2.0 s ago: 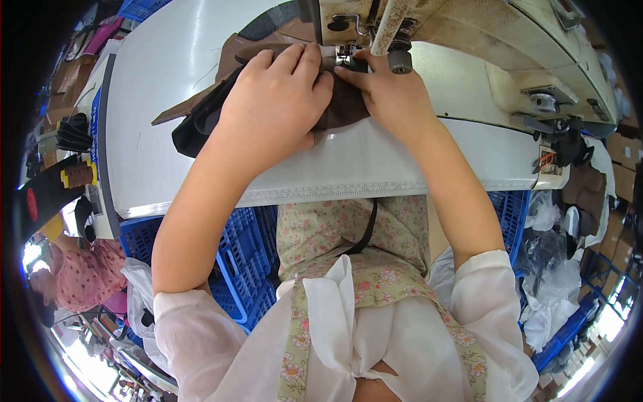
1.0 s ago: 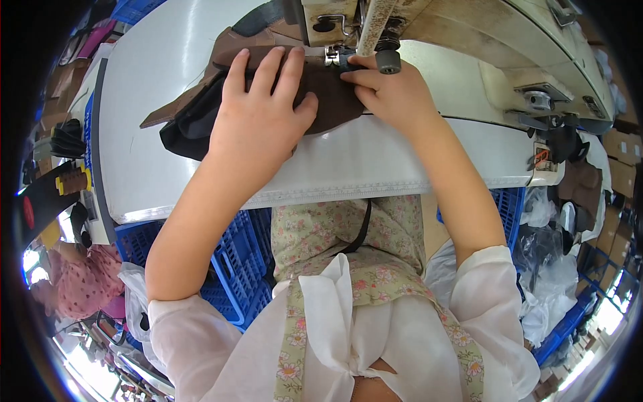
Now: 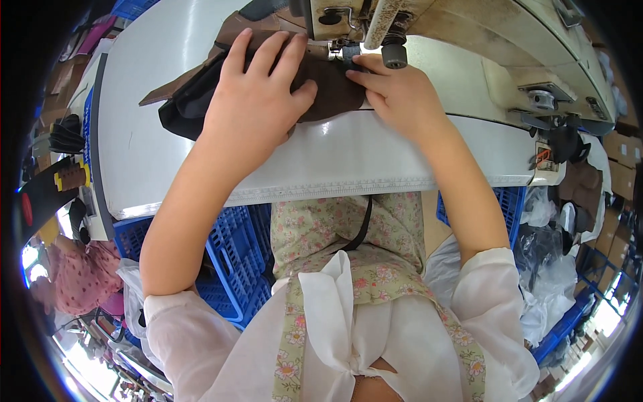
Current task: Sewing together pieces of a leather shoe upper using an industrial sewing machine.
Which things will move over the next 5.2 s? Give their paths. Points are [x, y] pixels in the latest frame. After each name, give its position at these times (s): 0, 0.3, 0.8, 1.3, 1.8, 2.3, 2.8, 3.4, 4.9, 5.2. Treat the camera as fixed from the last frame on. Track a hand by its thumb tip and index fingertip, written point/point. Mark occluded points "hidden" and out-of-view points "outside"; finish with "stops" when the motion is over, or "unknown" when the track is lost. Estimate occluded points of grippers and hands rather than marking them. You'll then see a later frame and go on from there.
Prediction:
brown leather shoe upper with black lining: [239, 65] [238, 65] [236, 64] [252, 74] [252, 75] [252, 76] [253, 74] [252, 71] [250, 63] [252, 65]
left hand: [275, 119]/[309, 83] [274, 118]/[309, 83] [277, 110]/[314, 77] [327, 120]/[346, 92] [330, 108]/[337, 89] [321, 114]/[341, 88] [325, 112]/[341, 87] [325, 109]/[341, 84] [326, 103]/[343, 78] [320, 102]/[329, 82]
right hand: [369, 88]/[353, 77] [368, 86]/[352, 76] [376, 77]/[356, 65] [377, 73]/[353, 68] [378, 77]/[348, 71] [380, 77]/[347, 71] [379, 77]/[354, 69] [378, 77]/[355, 67] [383, 70]/[347, 60] [384, 71]/[350, 59]

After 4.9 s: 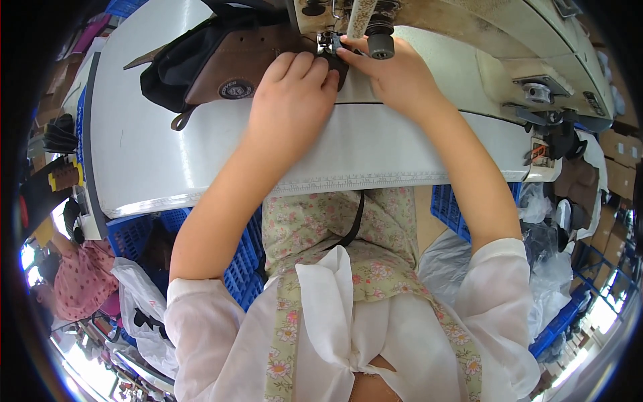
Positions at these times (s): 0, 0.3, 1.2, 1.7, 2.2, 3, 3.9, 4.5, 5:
brown leather shoe upper with black lining: [239, 58] [241, 60] [244, 37] [239, 40] [241, 42] [242, 42] [246, 40] [256, 37] [255, 32]
left hand: [315, 97]/[332, 72] [309, 96]/[318, 76] [284, 86]/[313, 65] [319, 83]/[317, 71] [314, 83]/[317, 66] [313, 83]/[318, 66] [312, 82]/[316, 66] [300, 89]/[317, 63] [305, 85]/[315, 65]
right hand: [374, 63]/[337, 54] [375, 65]/[340, 53] [371, 57]/[341, 49] [372, 55]/[334, 50] [369, 59]/[333, 49] [369, 57]/[332, 51] [369, 52]/[335, 45] [371, 59]/[339, 47] [368, 59]/[340, 49]

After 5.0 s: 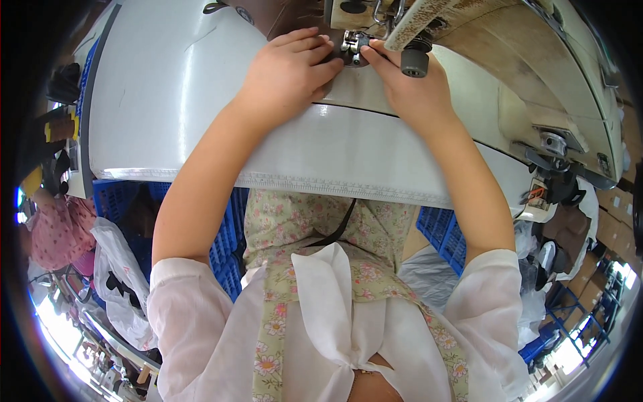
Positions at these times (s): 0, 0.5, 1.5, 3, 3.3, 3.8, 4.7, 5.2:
brown leather shoe upper with black lining: [281, 14] [279, 9] [283, 8] outside outside outside outside outside
left hand: [321, 80]/[336, 61] [320, 84]/[335, 64] [319, 78]/[339, 56] [321, 67]/[327, 56] [325, 72]/[334, 57] [327, 72]/[332, 61] [327, 73]/[331, 61] [323, 67]/[330, 55]
right hand: [391, 67]/[365, 50] [387, 65]/[364, 51] [371, 57]/[374, 54] [368, 58]/[373, 59] [369, 61]/[374, 60] [376, 69]/[368, 55] [373, 63]/[373, 61] [380, 75]/[367, 55]

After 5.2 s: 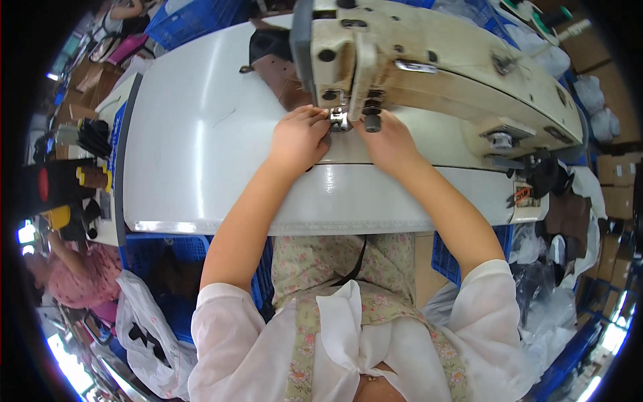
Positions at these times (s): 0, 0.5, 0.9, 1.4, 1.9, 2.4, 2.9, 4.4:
brown leather shoe upper with black lining: [278, 72] [273, 67] [266, 69] [265, 70] [266, 69] [311, 116] [256, 80] [252, 112]
orange-handled thread snips: [521, 196] [521, 196] [521, 196] [521, 196] [521, 196] [517, 194] [522, 200] [348, 169]
left hand: [321, 137]/[324, 126] [297, 117]/[318, 102] [296, 119]/[316, 105] [293, 119]/[322, 106] [298, 118]/[321, 102] [290, 114]/[314, 100] [287, 120]/[308, 101] [311, 135]/[306, 107]
right hand: [363, 135]/[350, 121] [583, 157]/[588, 152] [580, 145]/[568, 139] [560, 152]/[563, 149] [574, 141]/[567, 143] [530, 194]/[529, 184] [519, 199]/[517, 192] [325, 156]/[332, 124]

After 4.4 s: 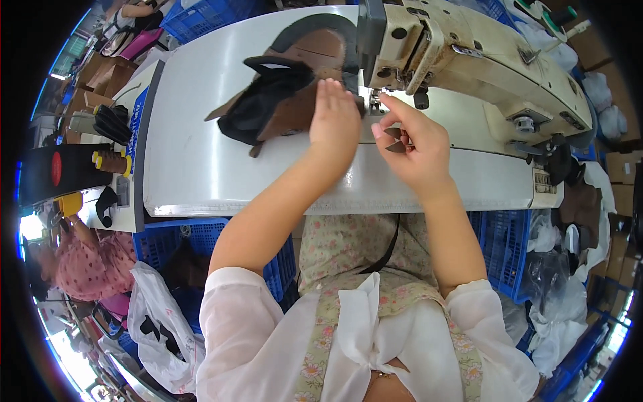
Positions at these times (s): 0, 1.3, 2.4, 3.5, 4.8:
brown leather shoe upper with black lining: [289, 92] [262, 101] [225, 179] [226, 180] [343, 269]
orange-handled thread snips: [400, 141] [339, 106] [397, 198] [330, 221] [328, 167]
left hand: [348, 117]/[343, 91] [297, 130]/[306, 102] [162, 243]/[144, 216] [165, 239]/[154, 209] [253, 242]/[276, 209]
right hand: [375, 130]/[386, 98] [350, 115]/[341, 98] [370, 206]/[374, 163] [339, 241]/[318, 218] [334, 229]/[317, 195]

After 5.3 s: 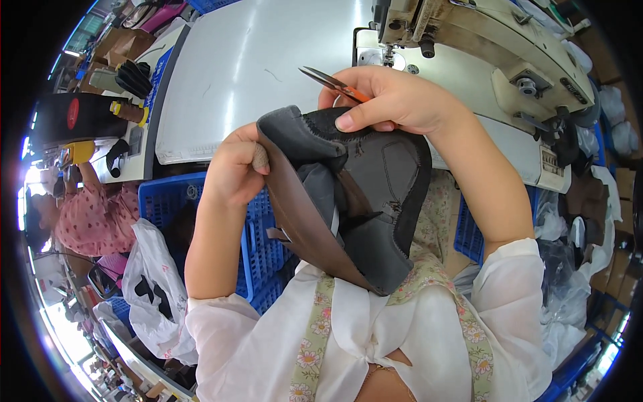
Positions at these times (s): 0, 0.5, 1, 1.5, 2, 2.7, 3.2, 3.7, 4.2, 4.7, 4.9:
brown leather shoe upper with black lining: [347, 193] [348, 194] [351, 188] [326, 157] [313, 116] [320, 104] [329, 72] [338, 72] [346, 73] [355, 72] [352, 74]
orange-handled thread snips: [342, 87] [343, 99] [359, 92] [368, 82] [361, 69] [357, 75] [427, 89] [481, 109] stops
left hand: [256, 167]/[287, 133] [258, 167]/[288, 136] [291, 155]/[299, 118] [317, 98]/[299, 82] [301, 54]/[297, 76] [267, 123]/[283, 66] [251, 68]/[301, 26] [280, 72]/[314, 27] [302, 64]/[332, 28] [311, 65]/[344, 30] [315, 68]/[346, 31]
right hand: [338, 129]/[324, 113] [346, 145]/[326, 116] [355, 139]/[342, 109] [352, 105]/[360, 85] [340, 87]/[361, 74] [345, 81]/[357, 72] [451, 103]/[456, 83] [372, 141]/[367, 89] [389, 112]/[370, 84] [386, 107]/[373, 83] [383, 110]/[370, 81]

